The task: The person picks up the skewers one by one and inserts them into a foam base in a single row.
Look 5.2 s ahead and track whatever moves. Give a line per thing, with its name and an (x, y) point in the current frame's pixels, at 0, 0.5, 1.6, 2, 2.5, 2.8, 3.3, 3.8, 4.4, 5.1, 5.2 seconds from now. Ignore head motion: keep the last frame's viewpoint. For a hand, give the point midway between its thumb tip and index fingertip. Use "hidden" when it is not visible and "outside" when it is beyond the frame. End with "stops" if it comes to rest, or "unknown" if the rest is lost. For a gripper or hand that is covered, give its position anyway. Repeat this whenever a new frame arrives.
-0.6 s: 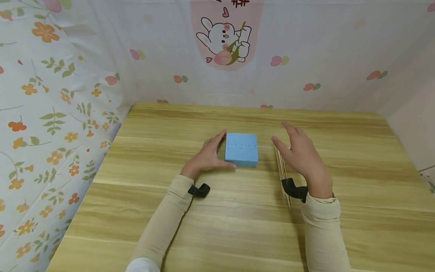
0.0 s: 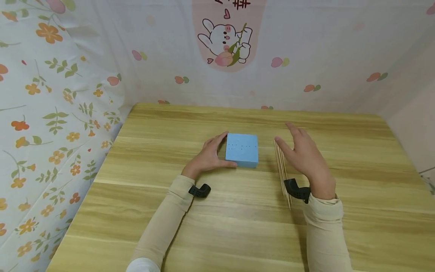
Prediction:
thin bamboo skewer: hidden hidden hidden hidden (286, 166) (289, 164) (276, 130) (242, 118) (236, 122) stops
right hand: (284, 130) (286, 160) (285, 167) (285, 164) (288, 163) (289, 157) (275, 128) (241, 120) (235, 124) stops

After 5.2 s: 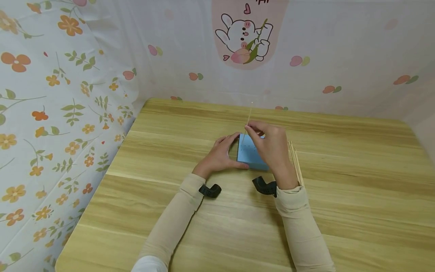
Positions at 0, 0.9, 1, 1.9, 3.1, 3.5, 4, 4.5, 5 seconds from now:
thin bamboo skewer: hidden hidden hidden hidden hidden hidden hidden (300, 172) (302, 144)
right hand: (248, 126) (248, 126) (248, 125) (248, 128) (300, 172) (299, 174) (302, 176) (308, 174) (304, 149)

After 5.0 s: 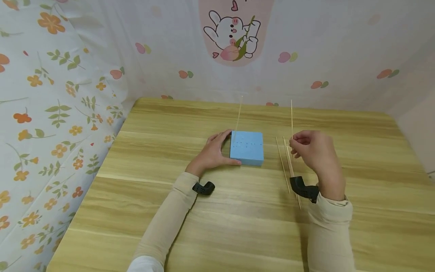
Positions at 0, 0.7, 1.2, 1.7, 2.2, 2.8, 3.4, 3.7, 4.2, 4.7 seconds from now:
thin bamboo skewer: (292, 138) (247, 123) (245, 123) (245, 124) (244, 124) stops
right hand: (294, 143) (248, 123) (246, 125) stops

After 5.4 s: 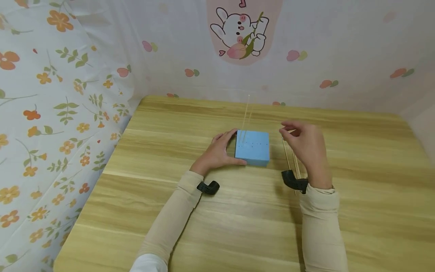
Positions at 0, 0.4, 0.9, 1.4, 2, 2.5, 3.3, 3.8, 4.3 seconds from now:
thin bamboo skewer: hidden (300, 172) (299, 171) (306, 165) (271, 114) (259, 119) (256, 121) stops
right hand: (283, 128) (299, 157) (300, 166) (306, 156) (273, 115) (261, 118) (257, 120) stops

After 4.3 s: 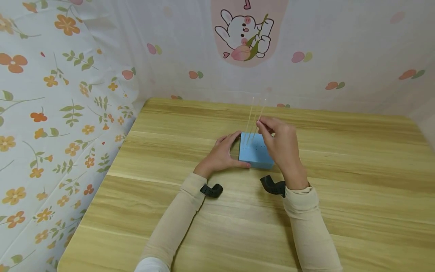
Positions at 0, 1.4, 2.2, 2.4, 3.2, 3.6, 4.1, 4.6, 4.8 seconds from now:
right hand: (259, 123) (262, 120) (306, 143) (306, 162) (307, 169) (303, 166) (302, 169) stops

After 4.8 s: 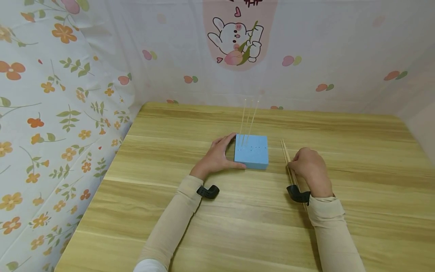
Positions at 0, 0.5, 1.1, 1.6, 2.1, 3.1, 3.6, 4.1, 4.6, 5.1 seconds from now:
thin bamboo skewer: (292, 172) (291, 172) (292, 172) (292, 172) (293, 172) (300, 158) (285, 124) (262, 124) (261, 124) (257, 125)
right hand: (296, 169) (292, 168) (294, 169) (296, 169) (295, 169) (300, 155) (284, 124) (264, 122) (262, 124) (258, 125)

